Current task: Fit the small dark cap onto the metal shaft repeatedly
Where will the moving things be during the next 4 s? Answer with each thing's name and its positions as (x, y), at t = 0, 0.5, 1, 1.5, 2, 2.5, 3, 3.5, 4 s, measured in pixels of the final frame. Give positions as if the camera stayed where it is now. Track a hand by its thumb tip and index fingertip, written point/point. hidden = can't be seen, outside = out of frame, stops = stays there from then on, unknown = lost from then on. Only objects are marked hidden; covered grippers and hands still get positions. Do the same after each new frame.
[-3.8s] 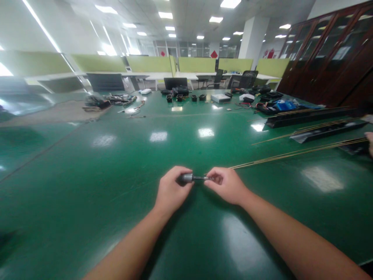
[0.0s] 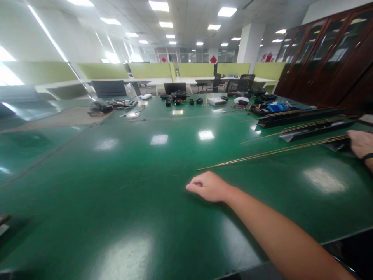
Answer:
metal shaft with gray cylindrical body: hidden hidden (120, 184) (180, 176) stops
right hand: (187, 188)/(191, 193) (187, 189)/(191, 193) (188, 190)/(190, 190) (194, 184)/(191, 177) (196, 182)/(191, 178) (197, 183)/(192, 173) (195, 183)/(191, 175) (196, 183)/(191, 175) (195, 185)/(189, 178)

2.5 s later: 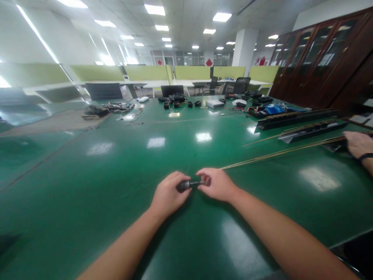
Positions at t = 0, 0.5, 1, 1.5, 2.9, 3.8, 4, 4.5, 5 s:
small dark cap: (203, 180) (201, 181) (200, 180) (200, 184) (200, 187) (200, 186) (201, 186) (201, 185) (202, 183)
right hand: (201, 188)/(196, 178) (199, 188)/(195, 179) (200, 188)/(195, 180) (200, 190)/(193, 183) (197, 193)/(195, 190) (199, 191)/(198, 189) (199, 191)/(199, 188) (199, 190)/(200, 187) (201, 189)/(201, 186)

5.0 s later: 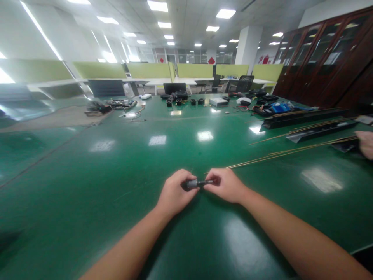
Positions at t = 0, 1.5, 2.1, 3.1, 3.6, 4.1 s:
metal shaft with gray cylindrical body: (193, 184) (192, 182) (190, 181) (143, 190) (96, 228) outside
left hand: (196, 187)/(195, 182) (195, 186)/(193, 180) (193, 184)/(191, 178) (154, 199)/(145, 190) unknown

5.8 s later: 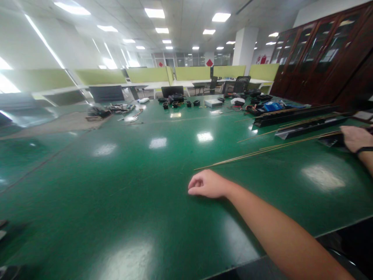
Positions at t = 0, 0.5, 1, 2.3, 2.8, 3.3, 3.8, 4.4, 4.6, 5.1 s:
metal shaft with gray cylindrical body: (9, 273) (63, 226) (96, 197) (182, 182) stops
right hand: (189, 195)/(189, 191) (189, 195)/(189, 191) (190, 191)/(190, 187) (193, 191)/(189, 182) (194, 189)/(189, 183) (195, 188)/(189, 180) (194, 188)/(191, 185) stops

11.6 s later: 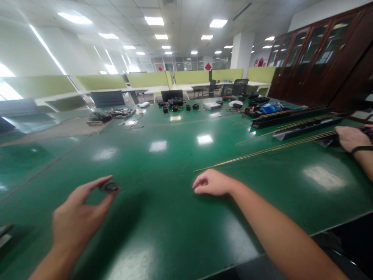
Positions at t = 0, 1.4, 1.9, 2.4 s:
metal shaft with gray cylindrical body: (110, 186) (188, 185) (189, 180) (187, 184)
left hand: (124, 183)/(121, 172) (192, 189)/(193, 181) (193, 187)/(192, 175) (191, 188)/(192, 178)

